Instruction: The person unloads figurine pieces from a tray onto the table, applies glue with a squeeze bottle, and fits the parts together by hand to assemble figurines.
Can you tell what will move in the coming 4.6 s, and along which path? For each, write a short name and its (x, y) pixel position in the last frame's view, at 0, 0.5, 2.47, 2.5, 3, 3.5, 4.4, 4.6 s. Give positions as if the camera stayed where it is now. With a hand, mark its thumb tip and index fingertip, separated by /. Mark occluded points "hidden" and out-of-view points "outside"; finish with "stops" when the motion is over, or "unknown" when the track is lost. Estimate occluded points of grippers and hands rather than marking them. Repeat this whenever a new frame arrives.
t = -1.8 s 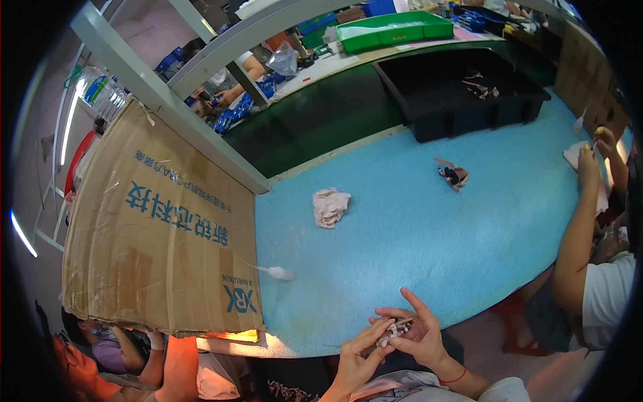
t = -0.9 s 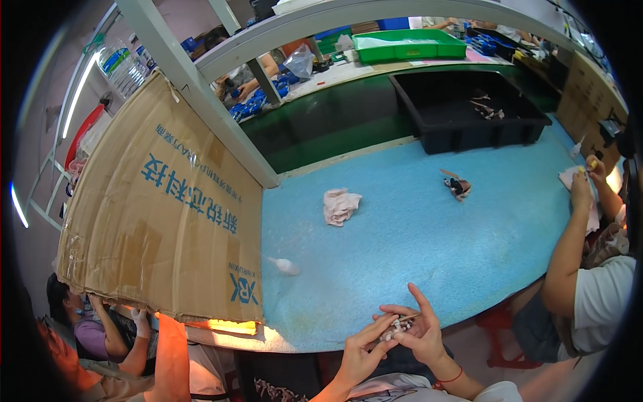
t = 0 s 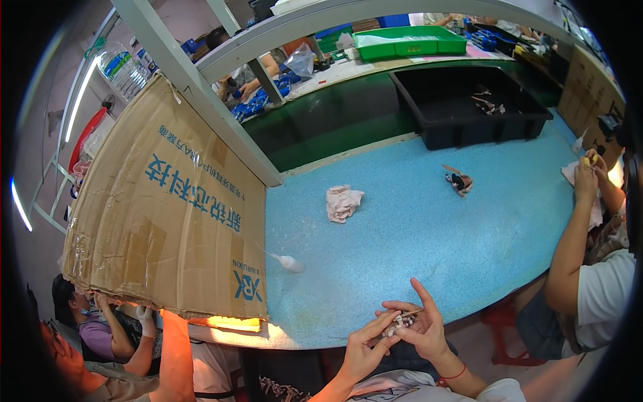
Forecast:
small brown and white figurine: (400, 323) (400, 322) (402, 322) (402, 323) (411, 335) (422, 330) (409, 327) (403, 330)
left hand: (397, 337)/(395, 312) (396, 338)/(395, 313) (402, 336)/(398, 311) (403, 336)/(399, 310) (413, 350)/(406, 320) (419, 344)/(407, 314) (407, 346)/(396, 317) (401, 346)/(390, 318)
right hand: (399, 329)/(414, 280) (399, 330)/(414, 280) (401, 328)/(418, 275) (402, 328)/(419, 274) (418, 339)/(428, 278) (419, 332)/(440, 274) (399, 327)/(420, 274) (393, 330)/(413, 275)

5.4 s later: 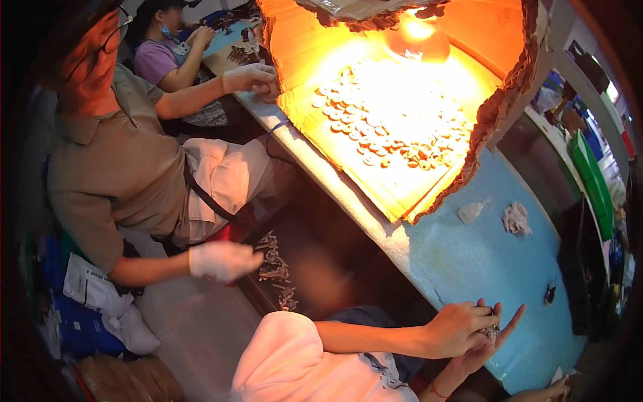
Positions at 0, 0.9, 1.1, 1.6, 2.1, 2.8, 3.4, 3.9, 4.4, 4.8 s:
small brown and white figurine: (489, 331) (487, 331) (486, 330) (486, 328) (487, 325) (474, 319) (465, 315) (471, 322) (473, 317) (481, 334)
left hand: (481, 339)/(494, 322) (478, 343)/(494, 318) (474, 336)/(494, 313) (477, 340)/(498, 316) (475, 339)/(496, 314) (464, 330)/(481, 305) (456, 329)/(472, 302) (465, 334)/(483, 306) (465, 330)/(481, 304) (467, 305)/(475, 325)
right hand: (491, 325)/(520, 305) (493, 336)/(518, 304) (491, 335)/(518, 304) (492, 331)/(520, 304) (492, 330)/(521, 299) (472, 319)/(511, 287) (465, 318)/(504, 286) (473, 324)/(513, 294) (483, 320)/(512, 295) (474, 349)/(531, 316)

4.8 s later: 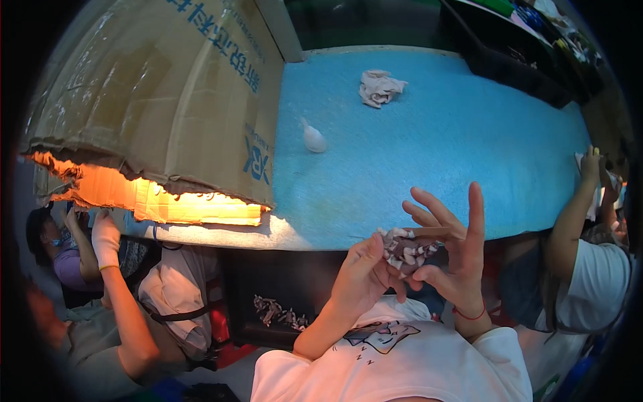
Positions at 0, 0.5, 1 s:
small brown and white figurine: (410, 252) (428, 256) (423, 256)
left hand: (367, 237)/(408, 237) (379, 237)/(425, 245) (381, 241)/(426, 251)
right hand: (408, 282)/(459, 181) (425, 279)/(456, 189) (433, 272)/(461, 181)

